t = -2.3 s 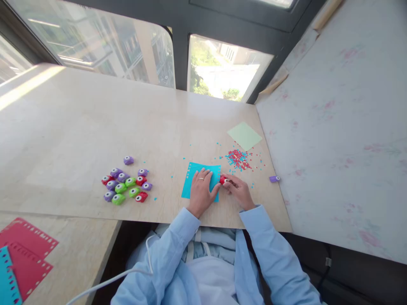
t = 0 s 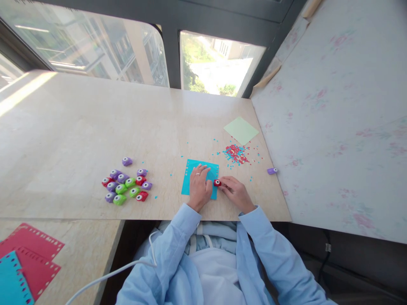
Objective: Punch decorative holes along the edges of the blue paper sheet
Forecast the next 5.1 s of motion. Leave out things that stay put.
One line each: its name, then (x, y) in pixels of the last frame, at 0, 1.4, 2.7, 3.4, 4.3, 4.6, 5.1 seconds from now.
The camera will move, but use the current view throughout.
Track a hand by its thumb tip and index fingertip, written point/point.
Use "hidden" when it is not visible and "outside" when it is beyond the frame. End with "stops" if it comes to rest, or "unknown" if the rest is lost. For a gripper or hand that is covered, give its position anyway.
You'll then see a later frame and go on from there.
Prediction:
right hand: (221, 186)/(215, 181) (221, 185)/(216, 181) (221, 184)/(217, 180) (221, 186)/(220, 178) (216, 175)/(227, 186) (213, 180)/(226, 189) (214, 181)/(225, 187)

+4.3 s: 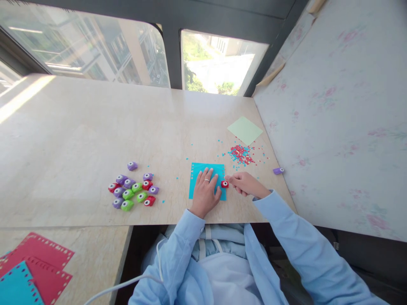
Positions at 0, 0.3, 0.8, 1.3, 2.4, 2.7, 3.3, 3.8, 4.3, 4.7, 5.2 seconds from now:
red craft punch: (225, 184) (224, 184) (223, 184) (223, 184) (243, 172) (242, 177) (251, 168) (241, 179) (209, 189) (183, 190) (188, 192)
left hand: (218, 187)/(219, 176) (217, 187)/(219, 176) (214, 186)/(218, 176) (216, 186)/(217, 175) (215, 186)/(217, 177) (218, 182)/(216, 171) (206, 189)/(206, 180) (221, 184)/(222, 181) (209, 191)/(206, 180) (185, 192)/(183, 184) (190, 193)/(191, 186)
right hand: (223, 178)/(235, 187) (220, 182)/(233, 191) (220, 183)/(233, 189) (222, 182)/(231, 191) (247, 172)/(243, 170) (249, 176)/(242, 176) (260, 168)/(250, 166) (247, 183)/(240, 175) (226, 196)/(219, 182) (229, 193)/(225, 186) (235, 192)/(231, 181)

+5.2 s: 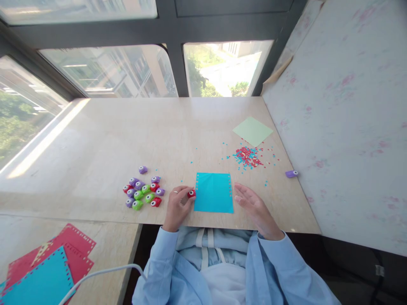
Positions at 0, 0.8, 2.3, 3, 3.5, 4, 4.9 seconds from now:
right hand: (237, 196)/(235, 184) (224, 190)/(224, 193) (227, 188)/(225, 190) (227, 190)/(226, 193) (224, 189)/(221, 189) (222, 189)/(220, 190) unknown

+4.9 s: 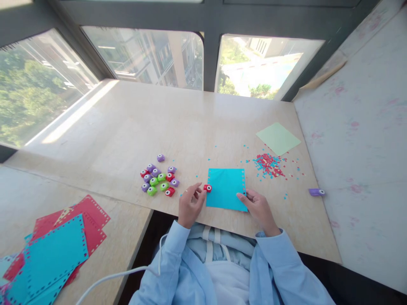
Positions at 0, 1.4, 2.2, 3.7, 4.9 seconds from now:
red craft punch: (207, 188) (211, 190) (211, 190) (207, 190) (199, 190)
left hand: (204, 191)/(203, 185) (215, 189)/(200, 195) (213, 192)/(204, 187) (207, 189)/(208, 190) (200, 194)/(198, 186)

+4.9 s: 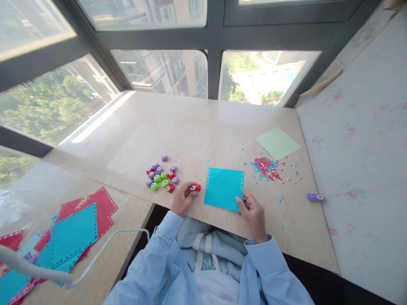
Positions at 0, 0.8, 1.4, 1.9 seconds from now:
left hand: (197, 191)/(196, 185) (197, 192)/(195, 187) (190, 187)/(187, 181) (170, 162)/(170, 160)

